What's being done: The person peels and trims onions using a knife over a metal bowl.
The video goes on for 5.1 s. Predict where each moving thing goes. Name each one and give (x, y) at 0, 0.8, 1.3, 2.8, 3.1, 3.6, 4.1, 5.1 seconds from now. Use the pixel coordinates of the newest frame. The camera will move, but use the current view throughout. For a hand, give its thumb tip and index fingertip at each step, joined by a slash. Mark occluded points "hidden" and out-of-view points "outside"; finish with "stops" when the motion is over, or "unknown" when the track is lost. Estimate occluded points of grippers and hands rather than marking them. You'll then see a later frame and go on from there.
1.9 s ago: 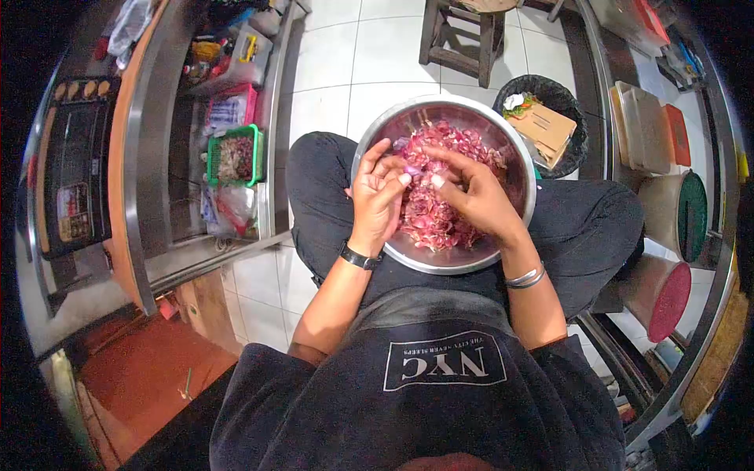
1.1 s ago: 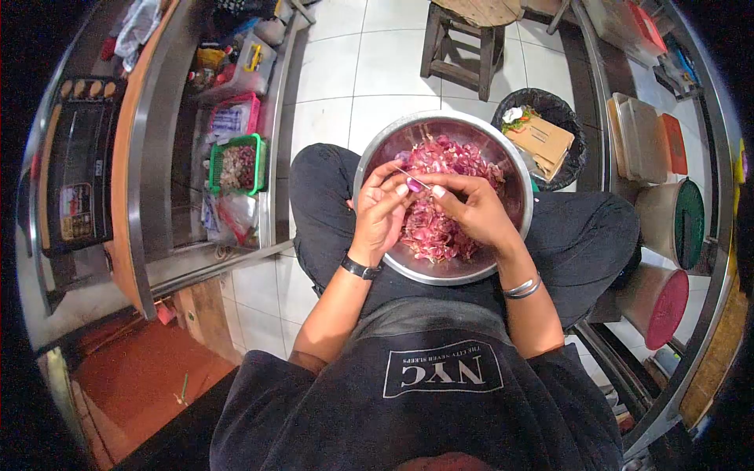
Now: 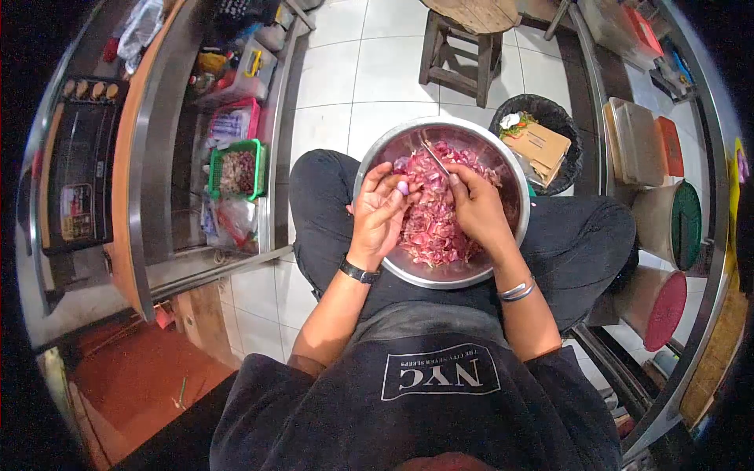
small paring knife: (443, 168) (440, 168) hidden (445, 185) (443, 185) (462, 165) (458, 170) (422, 191)
small purple shallot: (404, 187) (410, 188) (430, 194) hidden hidden hidden hidden hidden
small purple shallot: hidden hidden hidden hidden hidden (437, 196) (428, 196) (407, 187)
left hand: (400, 194)/(389, 163) (403, 194)/(395, 166) (414, 210)/(410, 176) (425, 214)/(422, 196) (433, 212)/(426, 197) (431, 202)/(430, 192) (424, 201)/(422, 191) (401, 190)/(404, 173)
right hand: (453, 179)/(447, 170) (443, 181)/(442, 181) (435, 200)/(445, 187) (451, 204)/(444, 177) (443, 201)/(439, 181) (442, 186)/(441, 182) (437, 192)/(436, 189) (428, 201)/(423, 179)

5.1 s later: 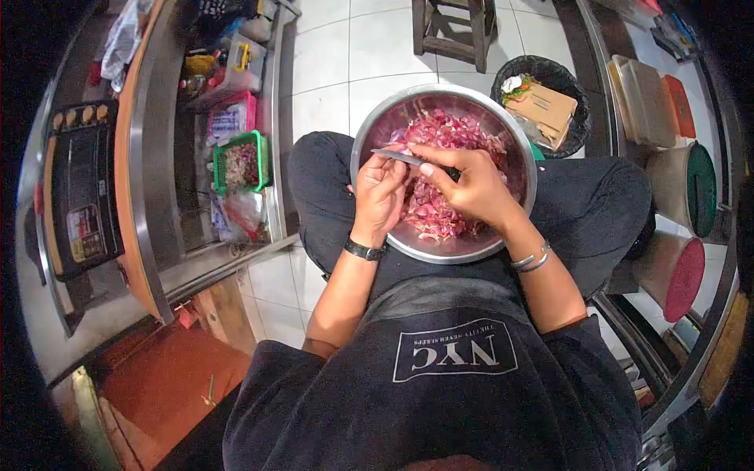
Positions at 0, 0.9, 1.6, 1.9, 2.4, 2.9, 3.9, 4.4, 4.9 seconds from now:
small paring knife: (419, 162) (419, 162) (421, 158) (420, 157) (439, 138) (428, 139) (418, 159) (432, 144) (420, 164)
right hand: (426, 172)/(419, 150) (428, 170)/(421, 154) (427, 166)/(418, 155) (427, 164)/(418, 153) (432, 151)/(442, 128) (437, 155)/(433, 130) (428, 166)/(414, 152) (439, 148)/(430, 131) (427, 171)/(411, 155)

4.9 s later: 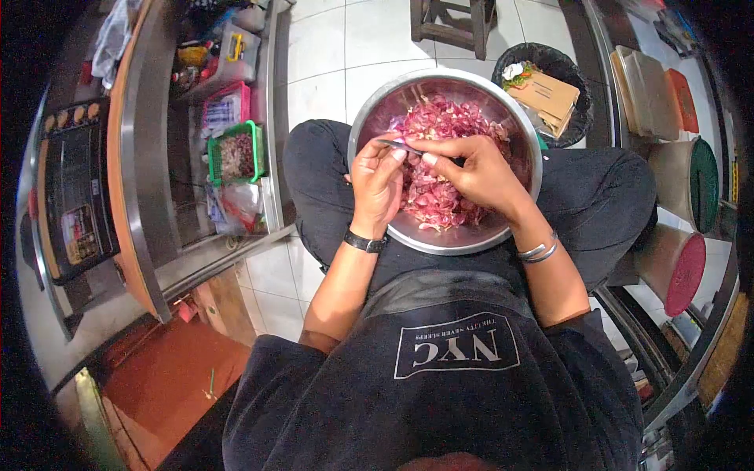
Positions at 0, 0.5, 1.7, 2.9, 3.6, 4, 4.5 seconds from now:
left hand: (398, 151)/(395, 134) (397, 153)/(397, 134) (406, 159)/(377, 116) (412, 161)/(377, 114) stops

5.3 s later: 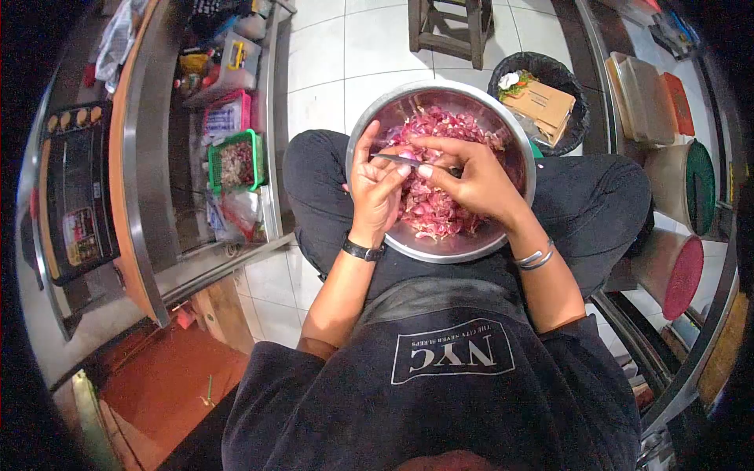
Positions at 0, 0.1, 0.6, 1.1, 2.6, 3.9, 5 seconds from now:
small paring knife: (418, 164) (418, 163) (419, 164) (426, 148) (434, 147) (416, 167) (417, 161)
left hand: (405, 168)/(375, 123) (405, 169)/(375, 123) (407, 171)/(375, 124) (403, 165)/(378, 121) (404, 169)/(393, 131) (404, 174)/(380, 126) (407, 175)/(380, 125)
right hand: (425, 173)/(414, 146) (424, 171)/(414, 142) (425, 173)/(410, 152) (431, 155)/(422, 141) (430, 160)/(426, 137) (424, 175)/(412, 155) (426, 172)/(415, 154)

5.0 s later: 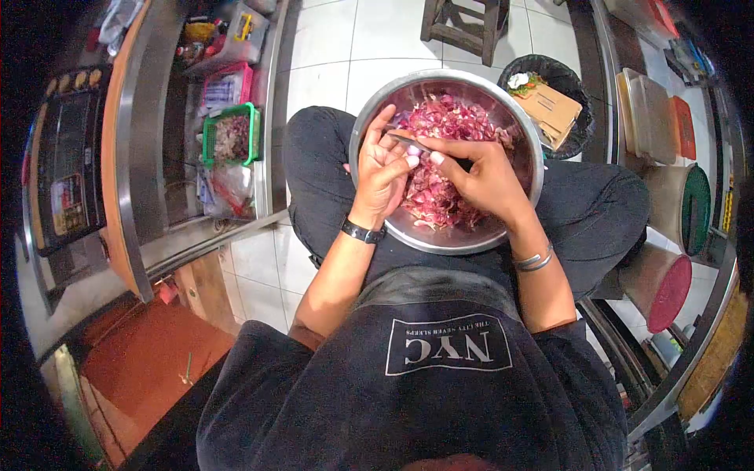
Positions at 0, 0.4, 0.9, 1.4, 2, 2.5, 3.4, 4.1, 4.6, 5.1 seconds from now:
left hand: (415, 161)/(391, 107) (415, 159)/(391, 107) (405, 155)/(391, 106) (409, 157)/(389, 106) (406, 157)/(390, 106) (406, 158)/(390, 106) (406, 156)/(389, 105) (402, 151)/(388, 104) (406, 152)/(389, 105) (404, 151)/(408, 134)
right hand: (435, 160)/(425, 140) (436, 160)/(425, 143) (430, 161)/(429, 128) (433, 160)/(424, 138) (439, 157)/(427, 139) (433, 163)/(423, 136) (437, 159)/(424, 140) (434, 163)/(422, 138) (440, 150)/(429, 132) (428, 162)/(425, 124)

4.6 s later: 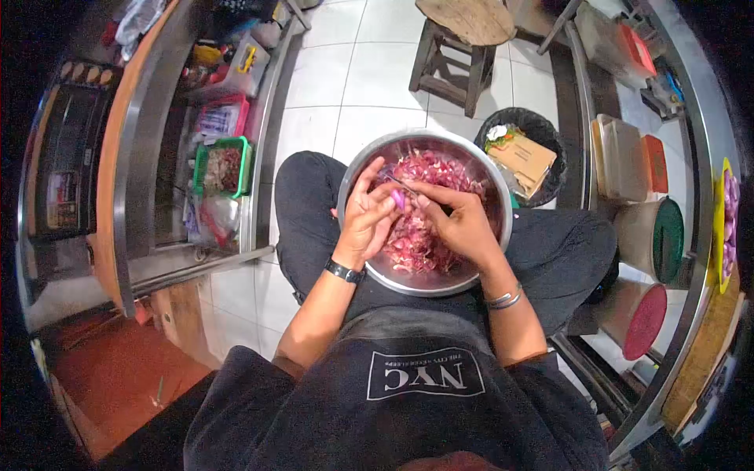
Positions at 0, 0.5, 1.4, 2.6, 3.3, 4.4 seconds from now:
small paring knife: (416, 193) (404, 205) (407, 199) (407, 199) (412, 199) (407, 190)
left hand: (390, 203)/(378, 158) (388, 201)/(393, 186) stops

